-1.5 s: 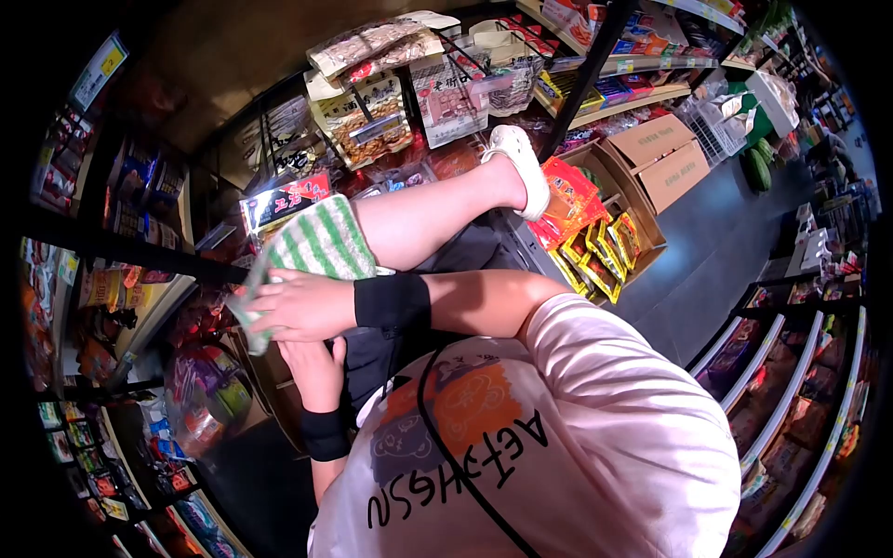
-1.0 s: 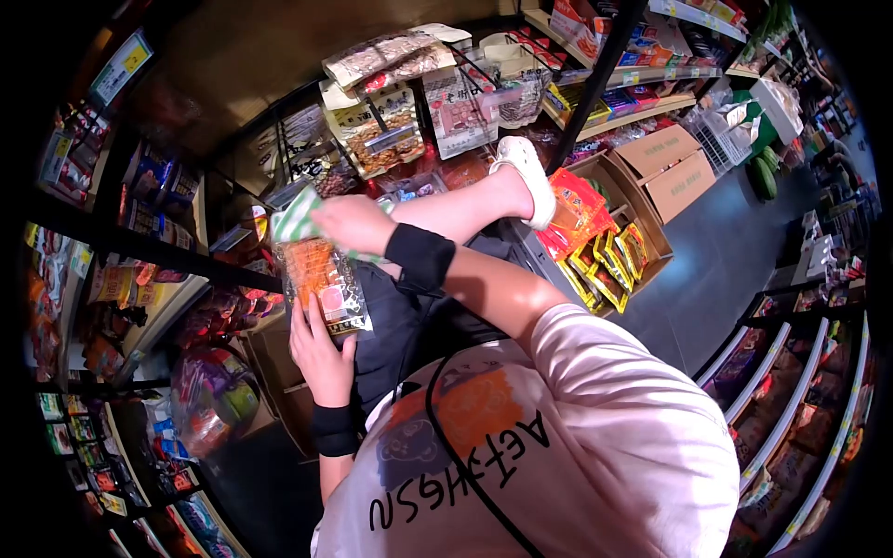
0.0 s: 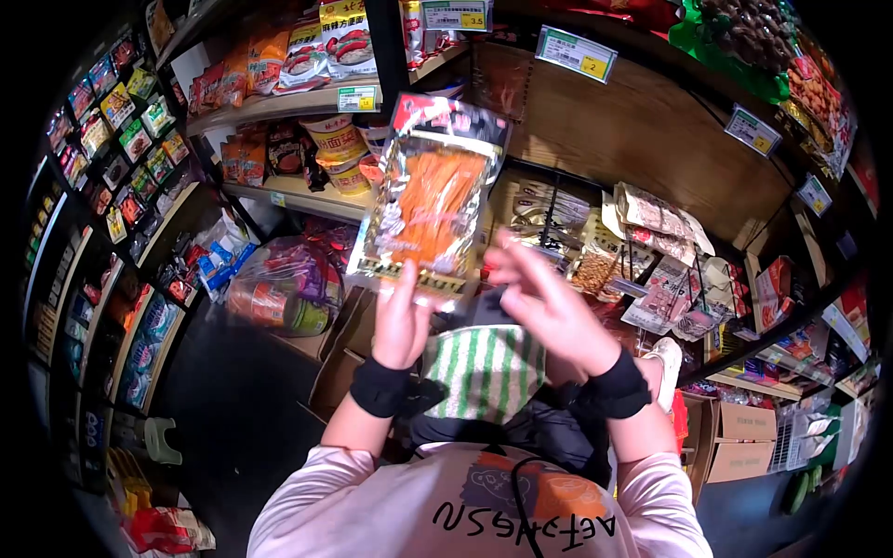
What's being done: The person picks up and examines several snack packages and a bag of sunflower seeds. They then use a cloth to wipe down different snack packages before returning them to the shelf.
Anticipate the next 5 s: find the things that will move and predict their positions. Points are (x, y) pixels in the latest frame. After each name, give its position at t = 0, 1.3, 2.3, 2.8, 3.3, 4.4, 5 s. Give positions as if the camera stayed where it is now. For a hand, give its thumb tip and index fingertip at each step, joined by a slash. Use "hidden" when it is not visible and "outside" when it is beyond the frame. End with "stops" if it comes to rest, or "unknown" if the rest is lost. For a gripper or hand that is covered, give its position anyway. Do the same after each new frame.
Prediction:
clear packet of orange snack strips: (433, 198) (458, 115) (500, 87) (544, 98) hidden hidden hidden
left hand: (407, 263)/(421, 248) (450, 172)/(465, 155) (490, 111)/(495, 108) (525, 170)/(536, 163) (584, 458)/(588, 468) (596, 514)/(579, 530) (538, 515)/(547, 525)
right hand: (503, 300)/(501, 236) (487, 177)/(482, 122) (530, 163)/(535, 134) (638, 265)/(629, 241) (704, 495)/(699, 519) (714, 522)/(714, 553) (716, 526)/(710, 543)

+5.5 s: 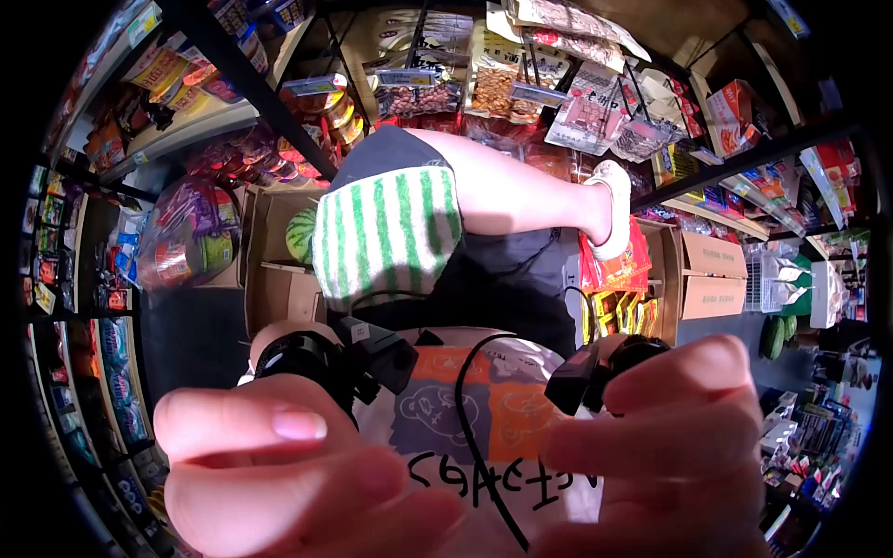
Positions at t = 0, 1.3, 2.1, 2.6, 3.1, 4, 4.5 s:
green and white striped cloth: (386, 234) (386, 234) (386, 234) (386, 234) (386, 234) (379, 218) (459, 210)
red snack packet: (618, 259) (618, 259) (618, 259) (618, 259) (618, 255) (689, 238) (462, 125)
left hand: outside outside (548, 293)/(563, 285) (540, 265)/(539, 261) (495, 247)/(494, 221) (387, 232)/(397, 205) (510, 234)/(542, 189)
right hand: (577, 514)/(573, 536) (666, 511)/(648, 551) (684, 325)/(680, 318) (619, 279)/(614, 284) (594, 272)/(590, 281) (696, 280)/(688, 256) (498, 254)/(494, 206)

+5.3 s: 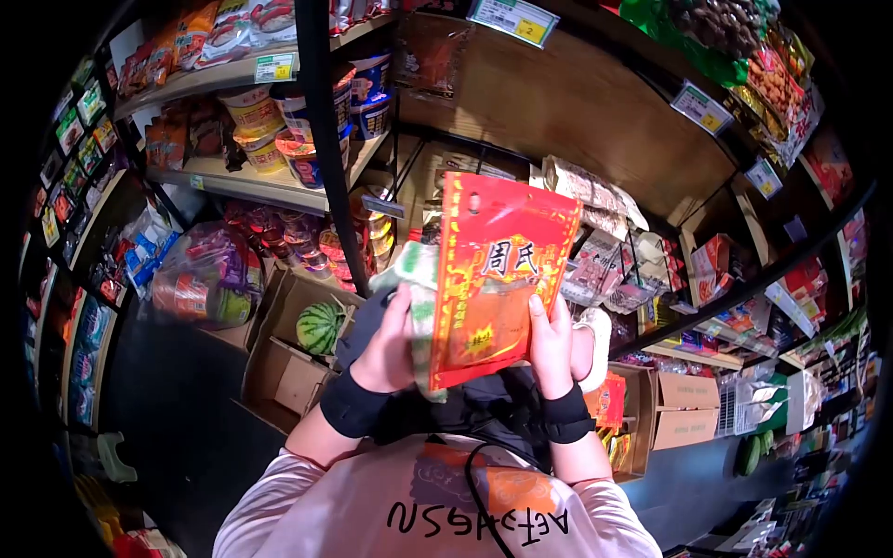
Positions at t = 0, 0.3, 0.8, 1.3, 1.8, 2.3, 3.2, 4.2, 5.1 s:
green and white striped cloth: (416, 300) (407, 280) (416, 164) (436, 122) (435, 131) (433, 123) (424, 123) (420, 123) (407, 167)
red snack packet: (500, 279) (498, 245) (500, 119) (531, 97) (510, 117) (517, 105) (503, 100) (500, 105) (482, 134)
price tag in plastic holder: (512, 18) (512, 18) (512, 18) (512, 18) (512, 18) outside outside (517, 2) outside
left hand: (408, 286)/(454, 276) (440, 297)/(446, 284) (433, 183)/(438, 173) (456, 158)/(459, 150) (448, 164)/(452, 157) (447, 151)/(452, 150) (438, 143)/(445, 133) (431, 144)/(439, 139) (422, 182)/(426, 164)
right hand: (533, 298)/(533, 282) (536, 270)/(532, 252) (527, 166)/(530, 141) (543, 147)/(553, 124) (527, 108)/(505, 80) (516, 47)/(487, 13) (533, 27)/(513, 6) (530, 29)/(513, 16) (500, 18)/(524, 10)

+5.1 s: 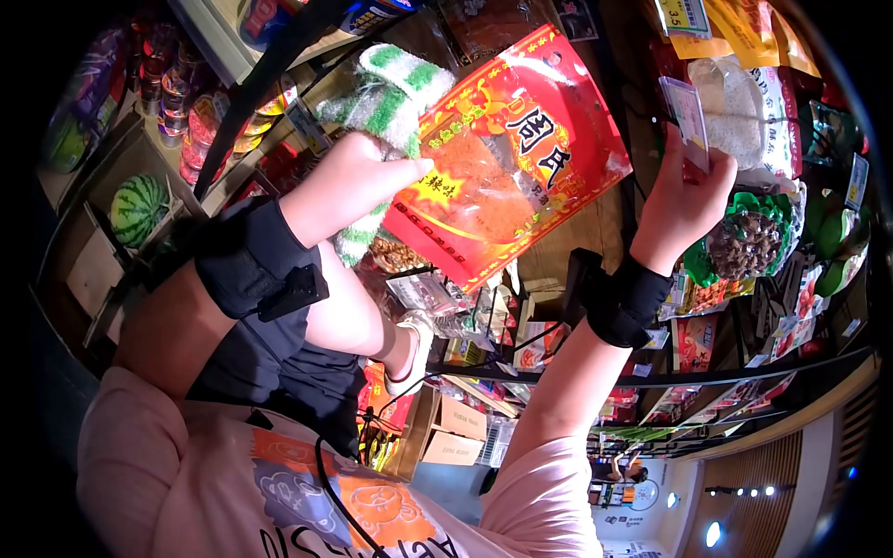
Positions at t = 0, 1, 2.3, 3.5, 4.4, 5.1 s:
green and white striped cloth: (384, 109) hidden (461, 89) (487, 60) (436, 402) (317, 386)
red snack packet: (505, 156) hidden (559, 164) (552, 106) (543, 103) (543, 103)
price tag in plastic holder: (685, 123) (696, 141) (671, 133) (663, 130) (663, 130) hidden
right hand: (671, 130)/(691, 152) (681, 147)/(688, 146) (667, 152)/(691, 135) (639, 120)/(629, 117) (536, 375)/(549, 366) (423, 465)/(428, 460)

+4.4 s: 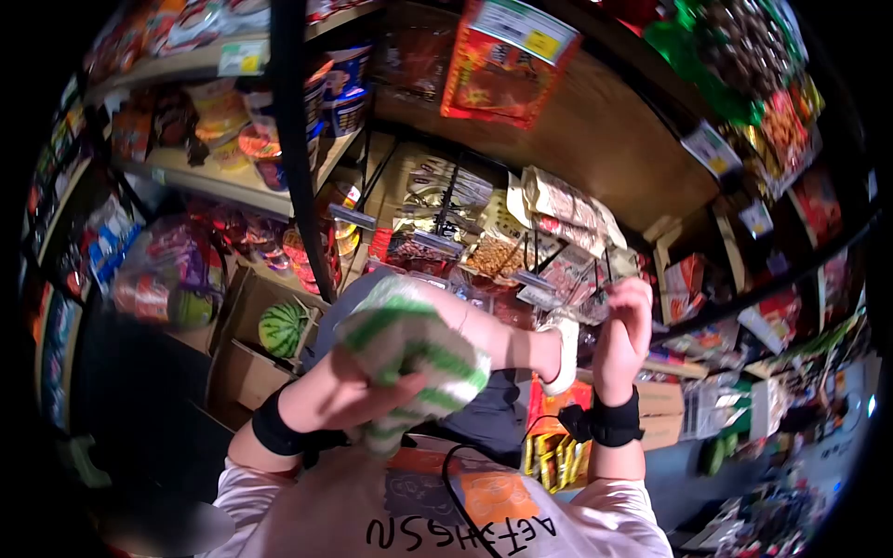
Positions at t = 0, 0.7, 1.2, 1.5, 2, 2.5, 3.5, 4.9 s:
green and white striped cloth: (412, 356) (422, 392) (407, 384) (411, 384) (401, 378) (516, 358) (424, 287) (439, 314)
red snack packets: (558, 405) (558, 405) (558, 405) (558, 405) (573, 407) (611, 370) (479, 348) (486, 173)
left hand: (424, 376)/(442, 337) (414, 393)/(416, 370) (399, 372)/(393, 355) (406, 367)/(394, 354) (391, 349)/(384, 342) (517, 370)/(524, 339) (429, 311)/(437, 298) (440, 232)/(444, 195)
right hand: (611, 319)/(613, 304) (602, 457)/(606, 450) (549, 433)/(550, 429) (525, 424)/(522, 427) (569, 425)/(563, 426) (638, 419)/(634, 400) (507, 436)/(506, 397) (556, 255)/(561, 217)

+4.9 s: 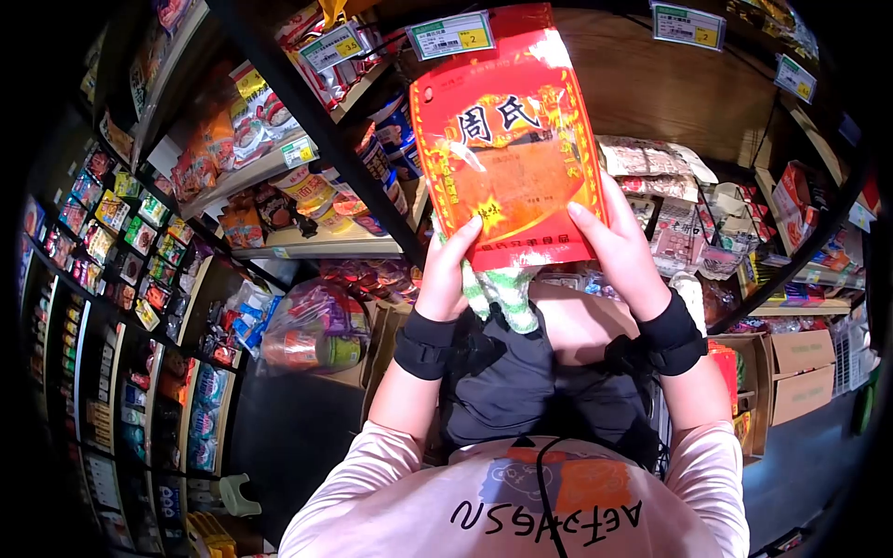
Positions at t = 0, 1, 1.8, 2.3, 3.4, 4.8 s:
green and white striped cloth: (502, 293) (481, 267) (492, 282) (508, 260) (516, 242) (509, 139)
red snack packets: (508, 160) (470, 141) (486, 149) (494, 123) (503, 104) (510, 62)
left hand: (476, 223)/(477, 193) (447, 207)/(444, 185) (464, 217)/(457, 195) (473, 197)/(468, 177) (481, 175)/(471, 158) (493, 87)/(497, 88)
right hand: (574, 205)/(573, 169) (546, 191)/(549, 164) (558, 200)/(563, 173) (567, 182)/(570, 155) (569, 159)/(570, 134) (562, 118)/(567, 97)

